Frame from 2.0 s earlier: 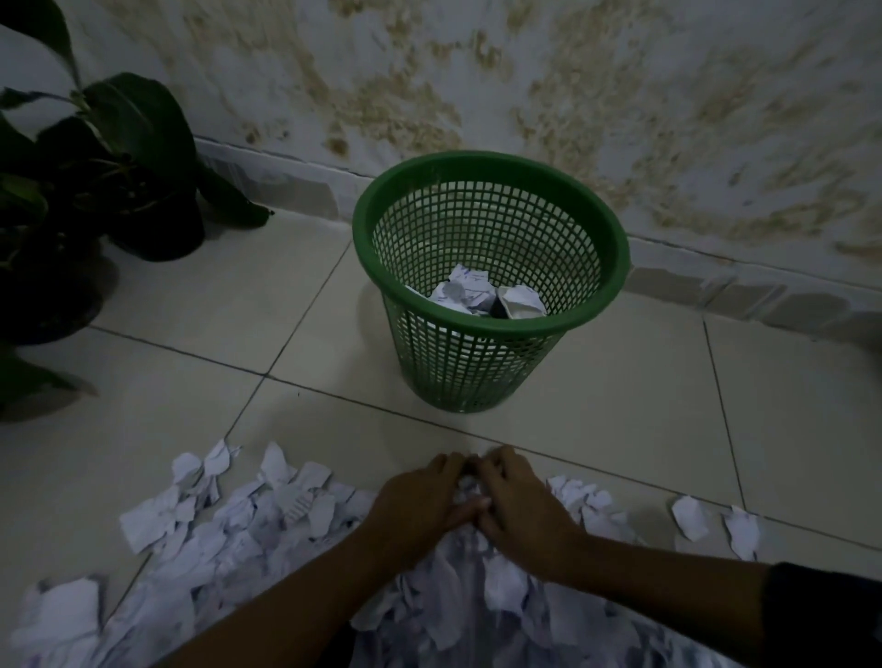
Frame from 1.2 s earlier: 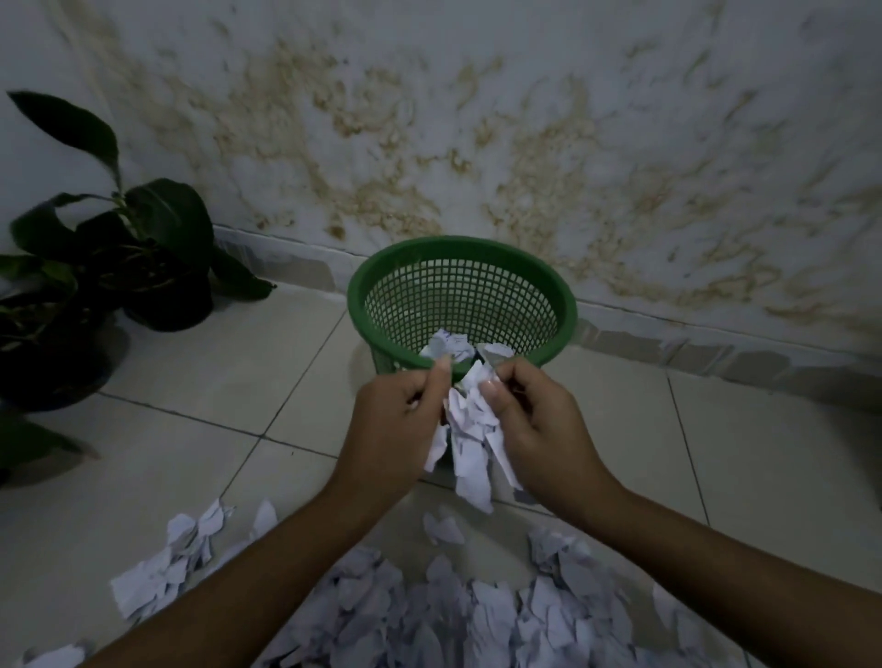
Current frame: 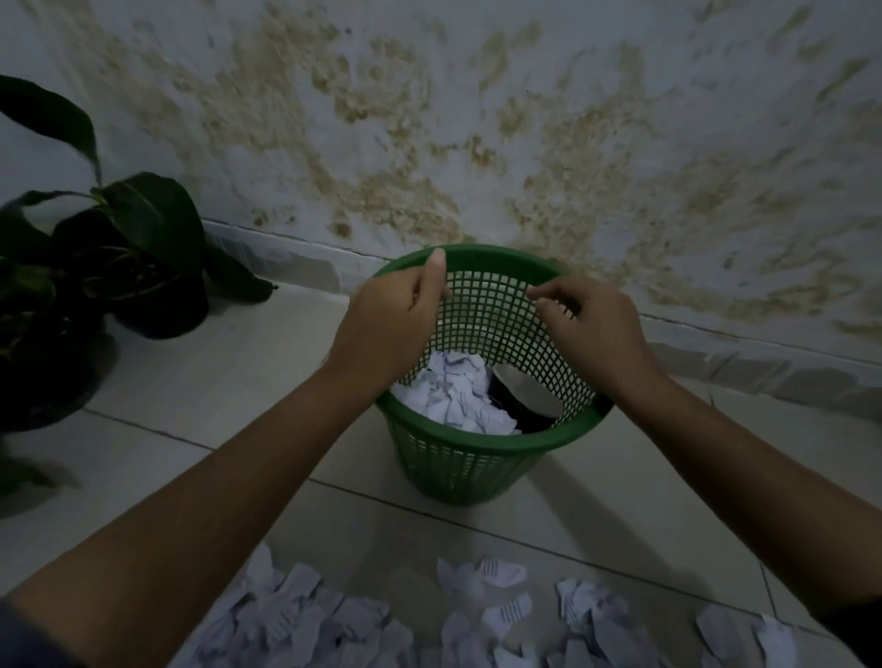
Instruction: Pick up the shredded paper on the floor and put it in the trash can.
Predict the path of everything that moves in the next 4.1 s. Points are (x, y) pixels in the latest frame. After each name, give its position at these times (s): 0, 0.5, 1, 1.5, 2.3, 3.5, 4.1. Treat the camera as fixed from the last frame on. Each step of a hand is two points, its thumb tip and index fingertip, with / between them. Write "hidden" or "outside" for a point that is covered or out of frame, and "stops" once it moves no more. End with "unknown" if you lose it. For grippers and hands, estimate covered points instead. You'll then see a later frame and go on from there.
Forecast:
pile of torn white paper: (441, 634) (441, 634) (441, 634) (441, 634) outside outside outside
left hand: (436, 247)/(452, 296) (396, 300)/(413, 353) (385, 303)/(404, 362) (412, 304)/(424, 342) (469, 603)/(453, 548) outside/(499, 623) outside
right hand: (540, 291)/(524, 286) (516, 336)/(526, 314) (527, 365)/(525, 352) (625, 368)/(591, 354) (503, 640)/(490, 573) outside/(616, 603) outside

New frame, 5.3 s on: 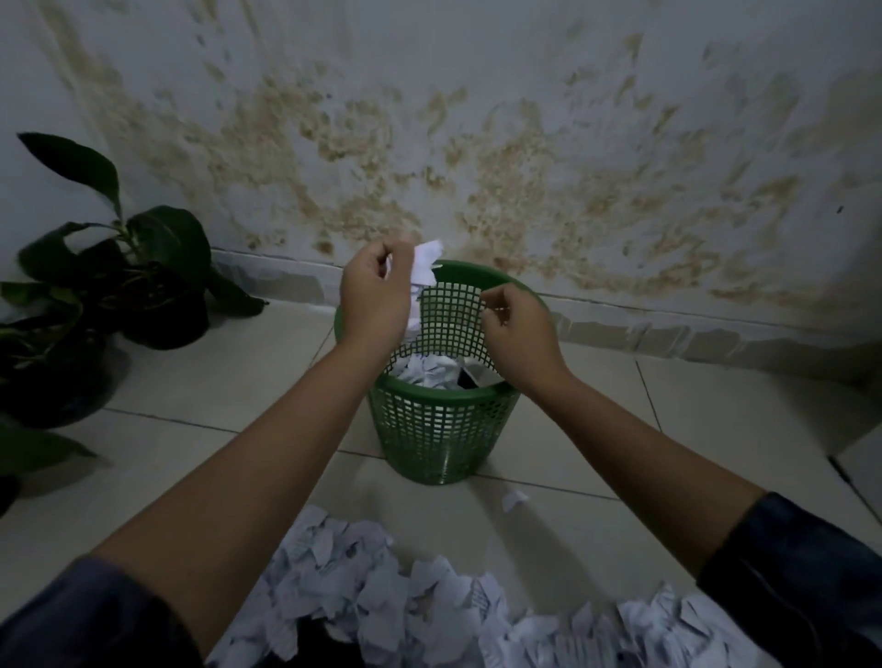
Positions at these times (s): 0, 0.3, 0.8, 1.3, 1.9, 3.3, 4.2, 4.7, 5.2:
pile of torn white paper: (427, 613) (427, 613) (427, 613) outside outside outside outside outside outside
handful of white paper scraps: (419, 275) (429, 369) hidden hidden hidden hidden hidden hidden hidden
handful of white paper scraps: hidden hidden hidden (304, 553) (307, 597) (382, 283) (425, 378) hidden hidden
left hand: (402, 234)/(418, 258) (416, 276)/(431, 292) (371, 496)/(360, 502) (265, 516)/(244, 496) (305, 595)/(303, 583) (387, 255)/(392, 289) (252, 443)/(244, 415) (295, 582)/(296, 530) (149, 630)/(122, 588)
right hand: (490, 306)/(483, 296) (495, 311)/(481, 305) (502, 509)/(501, 501) (344, 537)/(339, 496) (306, 589)/(307, 555) (449, 288)/(461, 305) (261, 437)/(259, 419) (315, 600)/(302, 544) (268, 633)/(251, 583)

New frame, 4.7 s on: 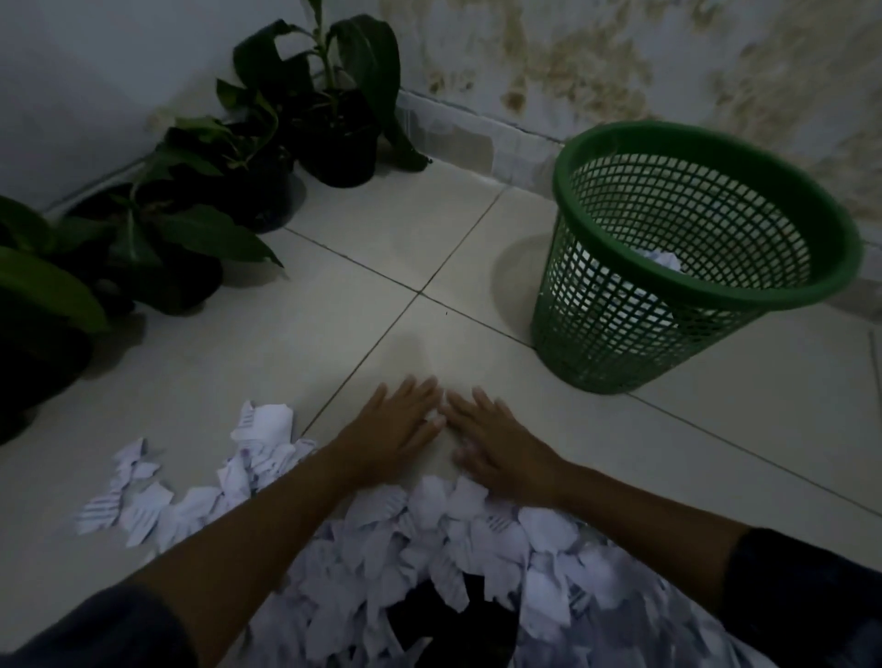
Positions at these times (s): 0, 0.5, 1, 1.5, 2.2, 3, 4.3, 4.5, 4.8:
pile of torn white paper: (448, 558) (334, 633) (352, 650) (438, 623) (625, 661) (625, 661) (625, 661) (625, 661) (594, 663)
handful of white paper scraps: hidden hidden (429, 501) (467, 506) (602, 275) (724, 108) (623, 305) stops
left hand: (446, 427)/(439, 384) (328, 420)/(303, 380) (409, 521)/(401, 434) (452, 473)/(446, 474) (560, 209)/(557, 252) (732, 41)/(721, 84) (623, 251)/(605, 180) (549, 365)/(496, 303) (567, 506)/(518, 434)
right hand: (452, 450)/(445, 399) (414, 460)/(402, 415) (454, 476)/(458, 428) (483, 462)/(496, 489) (707, 191)/(695, 260) (796, 180)/(796, 173) (786, 297)/(815, 246) (762, 408)/(779, 374) (616, 513)/(632, 467)

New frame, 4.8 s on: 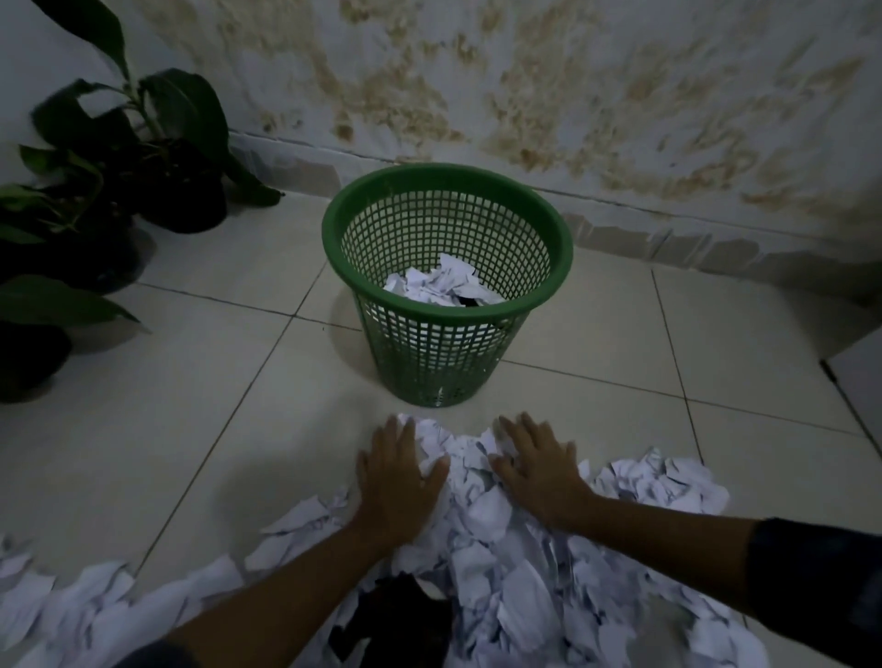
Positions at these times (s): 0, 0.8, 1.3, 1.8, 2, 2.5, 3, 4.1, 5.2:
pile of torn white paper: (482, 565) (472, 578) (508, 542) (508, 542) (508, 542) (508, 542) (508, 542) (508, 542) (527, 648)
handful of white paper scraps: (466, 468) (459, 494) (487, 353) (489, 185) (501, 167) (444, 280) (444, 280) hidden hidden
left hand: (447, 455)/(406, 414) (451, 470)/(449, 465) (478, 337)/(492, 349) (451, 143)/(438, 203) (403, 144)/(410, 201) (409, 201)/(405, 220) (422, 217)/(406, 232) (612, 377)/(612, 349) (571, 552)/(544, 509)
right hand: (492, 452)/(501, 413) (475, 473)/(478, 474) (518, 332)/(516, 346) (529, 142)/(523, 169) (510, 108)/(505, 130) (508, 226)/(500, 214) (499, 224)/(498, 209) (639, 378)/(639, 364) (562, 553)/(554, 512)

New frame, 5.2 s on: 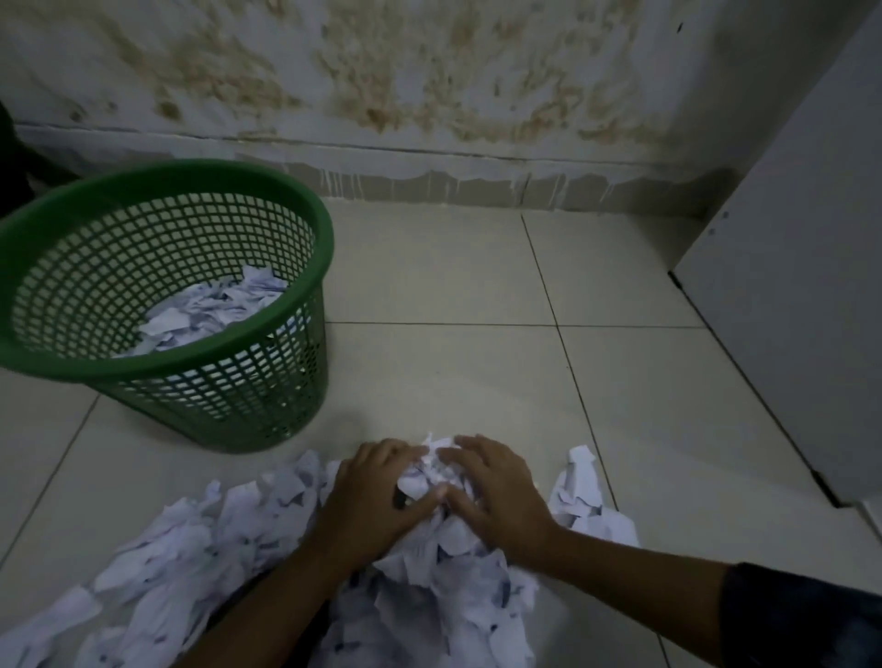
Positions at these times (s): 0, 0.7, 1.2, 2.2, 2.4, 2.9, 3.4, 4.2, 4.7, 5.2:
pile of torn white paper: (400, 578) outside outside outside outside outside (345, 653) outside (143, 645) (143, 645)
handful of white paper scraps: (434, 478) (365, 450) (185, 230) (185, 308) (185, 308) hidden hidden hidden hidden hidden
handful of white paper scraps: hidden hidden hidden hidden hidden hidden (415, 533) (321, 522) (18, 327) (13, 214)
left hand: (444, 481)/(428, 452) (307, 403)/(279, 443) outside/(14, 188) (316, 527)/(333, 482) (396, 529)/(415, 451) (466, 508)/(468, 465) (349, 505)/(373, 474) (297, 492)/(299, 490) outside outside
right hand: (438, 485)/(440, 453) (384, 397)/(396, 430) (244, 137)/(253, 191) (406, 350)/(400, 360) (487, 450)/(481, 428) (522, 526)/(518, 475) (520, 456)/(521, 428) (378, 480)/(390, 515) (139, 253)/(157, 303) (175, 191)/(193, 196)

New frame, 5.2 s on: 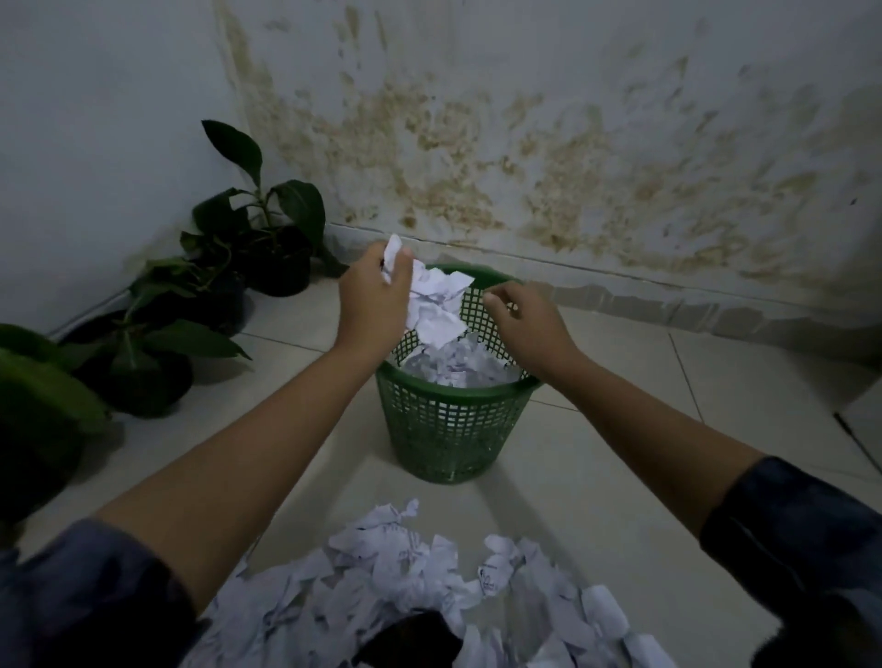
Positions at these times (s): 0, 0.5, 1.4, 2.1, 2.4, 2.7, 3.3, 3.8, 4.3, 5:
pile of torn white paper: (413, 585) (413, 585) outside outside outside (432, 623) stops
handful of white paper scraps: (430, 296) (455, 357) hidden hidden hidden hidden hidden hidden hidden hidden
handful of white paper scraps: hidden hidden (271, 602) (309, 614) (320, 606) (336, 533) (404, 371) (397, 257) (459, 342) (459, 342)
left hand: (402, 245)/(407, 267) (421, 284)/(427, 284) (196, 585)/(145, 540) (282, 634)/(256, 575) (288, 614)/(283, 594) (299, 539)/(303, 543) (357, 372)/(369, 371) (395, 207)/(407, 220) (456, 315)/(432, 280) (253, 517)/(250, 468)
right hand: (487, 291)/(484, 293) (514, 298)/(500, 294) (324, 579)/(318, 530) (330, 606)/(319, 557) (330, 610)/(340, 591) (340, 537)/(345, 519) (427, 311)/(414, 320) (474, 328)/(493, 300) (509, 335)/(504, 320) (286, 514)/(267, 488)

